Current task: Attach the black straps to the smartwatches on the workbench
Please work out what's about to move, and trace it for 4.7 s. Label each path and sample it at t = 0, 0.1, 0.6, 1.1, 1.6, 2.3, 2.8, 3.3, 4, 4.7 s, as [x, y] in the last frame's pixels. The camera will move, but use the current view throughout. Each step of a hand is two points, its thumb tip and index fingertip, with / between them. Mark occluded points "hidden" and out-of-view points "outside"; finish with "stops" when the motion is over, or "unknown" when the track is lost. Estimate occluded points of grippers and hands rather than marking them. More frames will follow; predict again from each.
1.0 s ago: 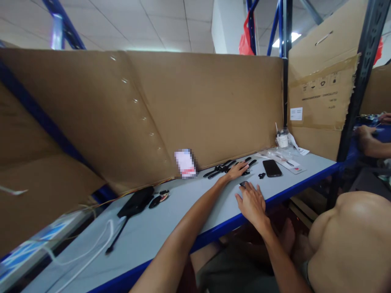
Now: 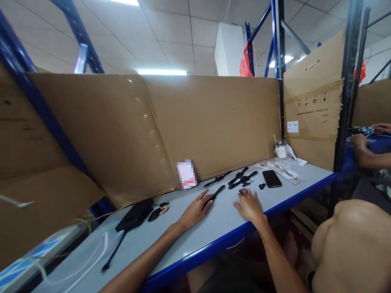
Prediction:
black smartwatch with straps: [214, 196] [213, 196] [213, 202] [229, 199] [231, 201] [232, 204] [229, 203] [229, 203] [223, 204] [214, 207]
left hand: [211, 199]/[215, 195] [211, 198]/[214, 197] [214, 204]/[213, 201] [230, 205]/[229, 202] [233, 207]/[233, 200] [235, 208]/[231, 205] [235, 207]/[231, 201] [234, 206]/[229, 204] [235, 204]/[231, 202] [236, 203]/[232, 200]
right hand: [235, 202]/[239, 194] [236, 198]/[240, 190] [247, 195]/[252, 189] [230, 198]/[229, 194] [237, 201]/[237, 199] [239, 199]/[239, 200] [240, 198]/[239, 199] [240, 203]/[235, 192] [240, 204]/[232, 196] [241, 201]/[232, 194]

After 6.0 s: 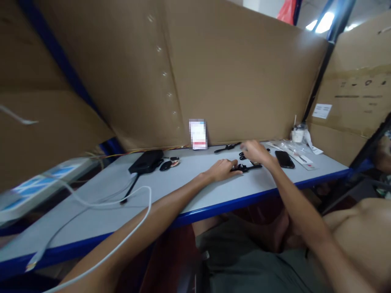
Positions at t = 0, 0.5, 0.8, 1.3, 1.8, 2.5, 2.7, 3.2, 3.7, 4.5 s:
right hand: [246, 152]/[240, 150] [254, 168]/[253, 170] unknown

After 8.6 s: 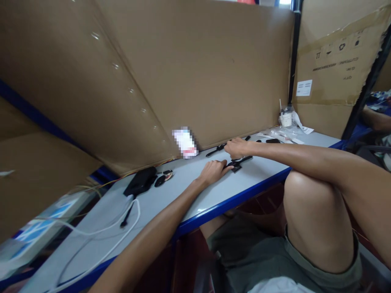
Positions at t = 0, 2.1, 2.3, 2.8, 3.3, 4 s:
black smartwatch with straps: [235, 163] hidden [215, 177] [211, 175] [216, 169] [226, 152]
black smartwatch with straps: [219, 148] [212, 154] [213, 156] [211, 155] [209, 152] [220, 158]
left hand: [232, 166]/[224, 169] [210, 161]/[209, 160] [212, 160]/[208, 161] [209, 159]/[207, 163] [207, 155]/[206, 161] [216, 158]/[212, 166]

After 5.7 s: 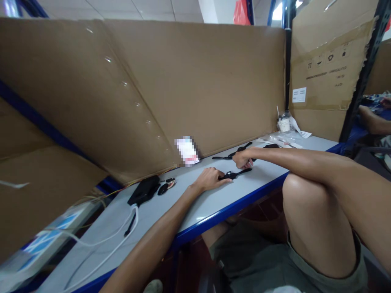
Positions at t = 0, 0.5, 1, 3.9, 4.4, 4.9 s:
left hand: [232, 179]/[220, 184] [235, 177]/[222, 183] [232, 174]/[225, 178] stops

